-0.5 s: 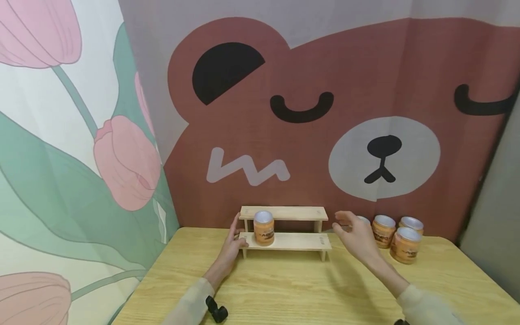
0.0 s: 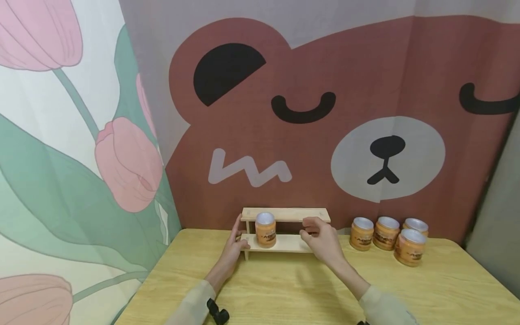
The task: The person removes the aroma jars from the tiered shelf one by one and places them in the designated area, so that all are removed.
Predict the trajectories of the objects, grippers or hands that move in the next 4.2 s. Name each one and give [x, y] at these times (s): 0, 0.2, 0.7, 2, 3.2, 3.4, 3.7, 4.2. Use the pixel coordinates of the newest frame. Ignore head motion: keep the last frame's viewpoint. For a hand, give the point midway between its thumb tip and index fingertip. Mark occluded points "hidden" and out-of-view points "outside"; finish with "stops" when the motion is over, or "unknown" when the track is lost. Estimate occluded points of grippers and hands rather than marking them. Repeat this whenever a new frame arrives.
orange aroma jar with silver lid: [266, 230] [266, 230] [266, 230] [265, 229] [294, 230] [306, 233] [327, 239] [358, 243]
right hand: [304, 227] [291, 230] [274, 231] [265, 226] [295, 226] [308, 229] [330, 234] [362, 239]

